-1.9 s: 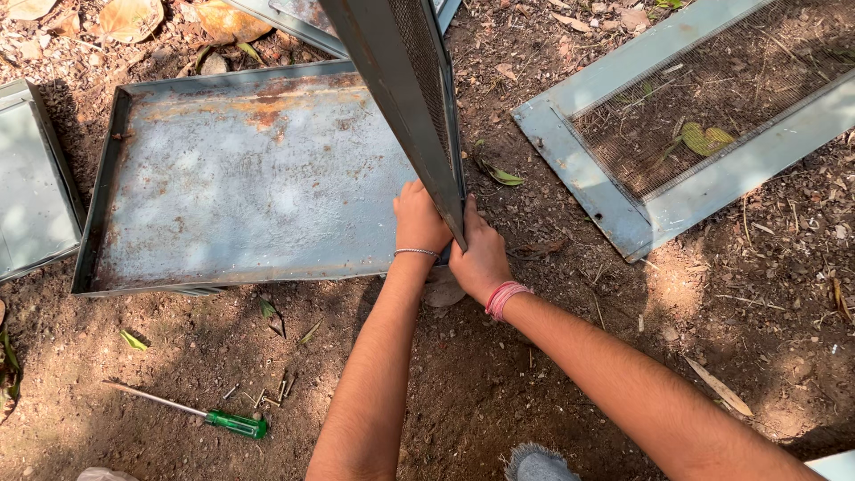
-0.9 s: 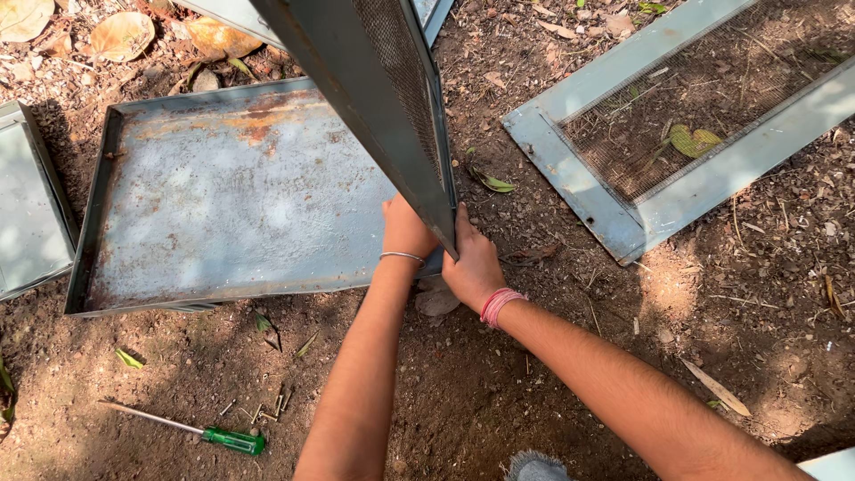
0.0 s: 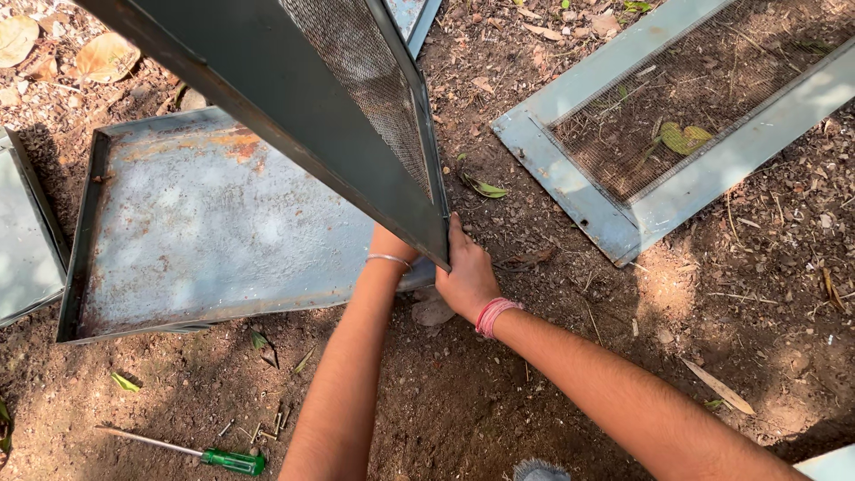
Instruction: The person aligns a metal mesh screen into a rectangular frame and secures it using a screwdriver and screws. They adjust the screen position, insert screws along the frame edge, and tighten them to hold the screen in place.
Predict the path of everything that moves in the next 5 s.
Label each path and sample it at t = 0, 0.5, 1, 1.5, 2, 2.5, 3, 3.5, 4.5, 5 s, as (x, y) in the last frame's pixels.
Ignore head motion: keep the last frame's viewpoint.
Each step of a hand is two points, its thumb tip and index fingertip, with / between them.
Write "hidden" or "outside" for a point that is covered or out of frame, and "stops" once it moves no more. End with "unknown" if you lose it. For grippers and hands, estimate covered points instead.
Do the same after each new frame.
grey metal-framed mesh screen panel: (341, 80) (368, 80) (386, 85) (428, 87) (430, 90) (407, 88) (395, 87) (404, 90) (430, 87) (434, 82)
right hand: (443, 254)/(457, 210) (444, 257)/(456, 212) (443, 254)/(454, 209) (447, 251)/(447, 214) (444, 248)/(438, 214) (446, 257)/(451, 217) (441, 254)/(452, 211) (444, 260)/(450, 214) (442, 252)/(437, 220) (439, 253)/(438, 239)

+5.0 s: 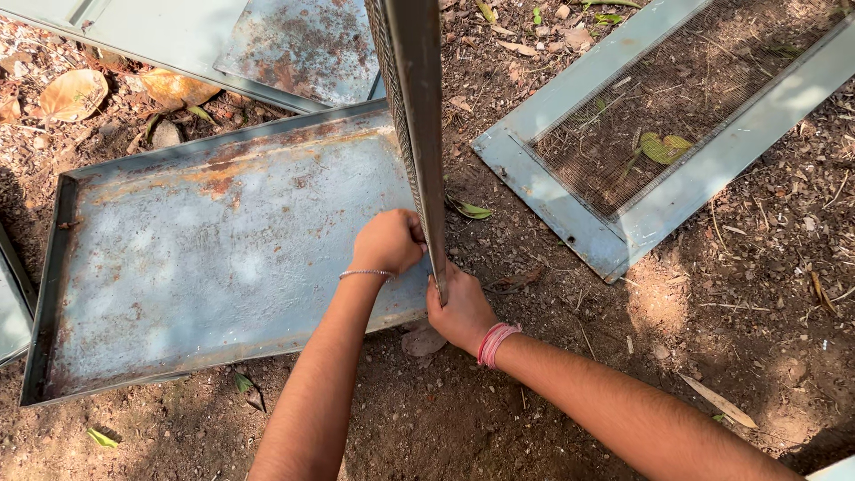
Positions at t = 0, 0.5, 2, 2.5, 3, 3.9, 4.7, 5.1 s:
grey metal-framed mesh screen panel: (414, 107) (422, 102) (347, 98) (366, 94) (353, 84) (347, 79) (422, 142) (432, 188)
left hand: (419, 249)/(417, 243) (416, 248)/(415, 245) (421, 249)/(411, 251) (413, 237)/(404, 232) (425, 250)/(416, 243) (413, 240)/(406, 235) (424, 247)/(423, 241) (424, 231)/(423, 230)
right hand: (429, 280)/(428, 266) (431, 281)/(431, 282) (431, 285)/(437, 237) (428, 285)/(443, 234) (429, 282)/(436, 236) (431, 287)/(440, 237) (438, 274)/(437, 232) (441, 267)/(437, 240)

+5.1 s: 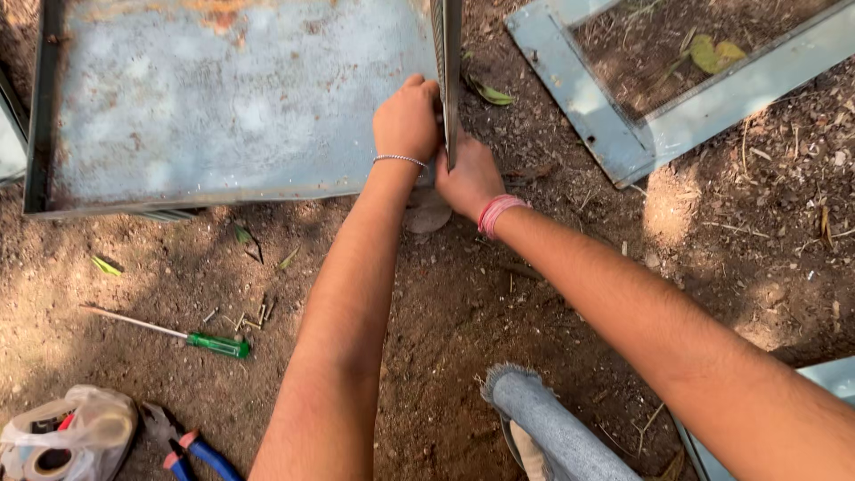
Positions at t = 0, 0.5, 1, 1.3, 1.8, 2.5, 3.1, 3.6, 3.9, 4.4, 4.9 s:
grey metal-framed mesh screen panel: (446, 53) (458, 85) (461, 85) (462, 75) (466, 40) (467, 33) (467, 53) (465, 56) (468, 52) (467, 42) (469, 10)
left hand: (432, 110)/(431, 108) (436, 116)/(434, 112) (435, 116)/(433, 117) (435, 118)/(434, 112) (435, 125)/(435, 118) (436, 127)/(433, 123) (438, 127)/(434, 117) (436, 115)/(432, 119) stops
right hand: (446, 150)/(444, 120) (444, 148)/(444, 144) (442, 152)/(445, 153) (443, 153)/(445, 157) (443, 154)/(440, 147) (445, 157)/(447, 160) (443, 156)/(442, 150) (445, 156)/(449, 161) stops

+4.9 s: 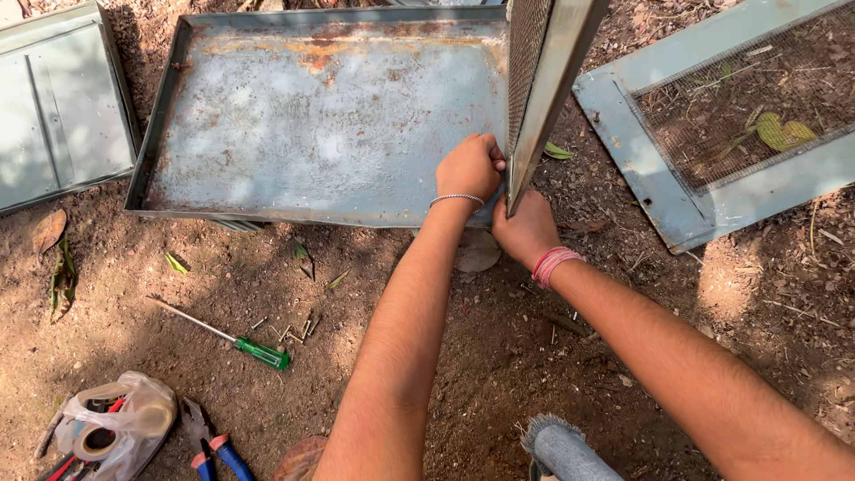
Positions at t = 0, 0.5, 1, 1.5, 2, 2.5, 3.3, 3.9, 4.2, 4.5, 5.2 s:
grey metal-framed mesh screen panel: (540, 69) (534, 54) (523, 43) (530, 32) (521, 23) (514, 12) outside outside outside outside outside
left hand: (493, 161)/(494, 161) (492, 155)/(490, 156) (490, 143)/(490, 141) (484, 149)/(484, 146) (483, 147)/(481, 146) (482, 149)/(481, 142) (482, 147)/(480, 141) (480, 151)/(478, 144) (480, 147)/(476, 141) (477, 146)/(476, 143) (484, 150)/(482, 136)
right hand: (501, 195)/(503, 201) (499, 187)/(500, 190) (498, 177)/(501, 182) (494, 177)/(494, 165) (492, 176)/(495, 184) (491, 176)/(492, 171) (489, 174)/(486, 153) (489, 179)/(488, 147) (490, 178)/(493, 136) (489, 184)/(492, 143) (490, 181)/(498, 141)

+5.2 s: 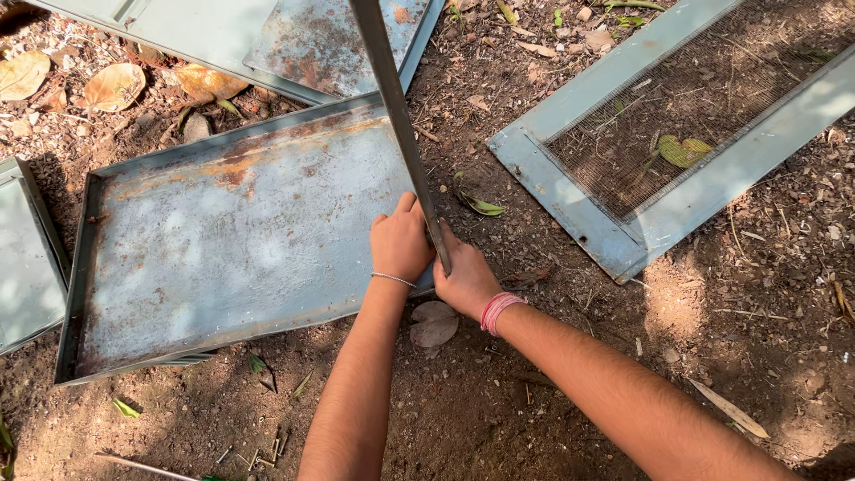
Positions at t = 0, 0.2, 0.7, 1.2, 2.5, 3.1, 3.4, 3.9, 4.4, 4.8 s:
grey metal-framed mesh screen panel: (393, 94) (396, 90) (376, 81) (363, 88) (357, 91) (378, 107) (422, 99) (365, 110) (329, 109) (313, 121)
rusty blue-grey metal tray: (251, 232) (251, 232) (251, 232) (251, 232) (246, 242) (252, 230) (268, 228) (243, 210) (238, 194) (232, 195)
left hand: (429, 228)/(424, 215) (423, 225)/(420, 224) (466, 218)/(396, 148) (426, 238)/(420, 216) (415, 282)/(408, 269) (437, 262)/(377, 214) (345, 310)/(299, 360) (304, 302)/(245, 303) (105, 327)/(144, 246) (195, 230)/(229, 228)
right hand: (439, 258)/(440, 218) (440, 259)/(440, 220) (418, 268)/(425, 244) (422, 293)/(441, 224) outside/(425, 8) outside outside/(406, 0) outside outside (386, 11)/(396, 4)

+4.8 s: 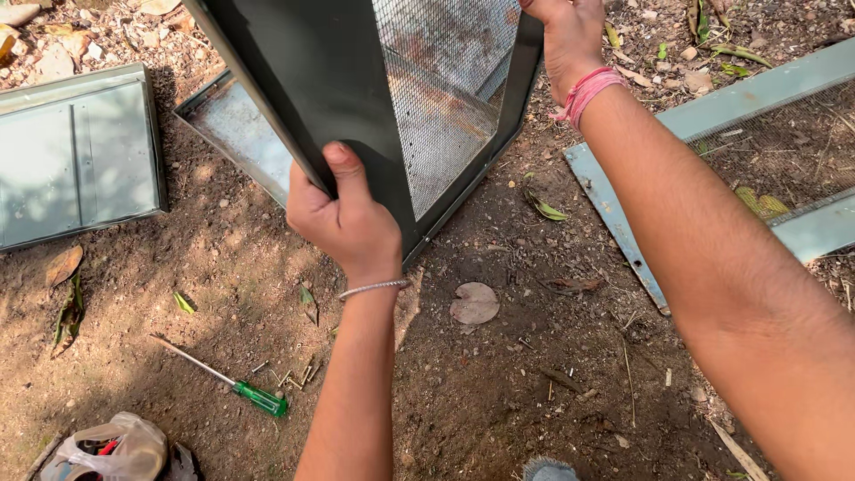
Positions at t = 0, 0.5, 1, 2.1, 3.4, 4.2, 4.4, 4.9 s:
grey metal-framed mesh screen panel: (434, 80) (395, 83) (305, 99) (241, 132) (275, 193) (119, 121) (118, 85) (83, 16)
rusty blue-grey metal tray: (334, 134) (352, 131) (304, 161) (310, 161) (309, 184) (272, 156) (338, 137) (426, 152)
left hand: (333, 137)/(348, 149) (246, 141)/(278, 183) (97, 153)/(154, 200) outside/(35, 167) (382, 103)/(378, 94) (427, 139)/(411, 113) (431, 122)/(393, 116) (448, 228)/(378, 198)
right hand: outside (496, 10)/outside (432, 68)/(478, 63) (407, 148)/(409, 141) (393, 155)/(394, 146) (421, 128)/(402, 139) (407, 144)/(391, 152) (474, 221)/(466, 236)

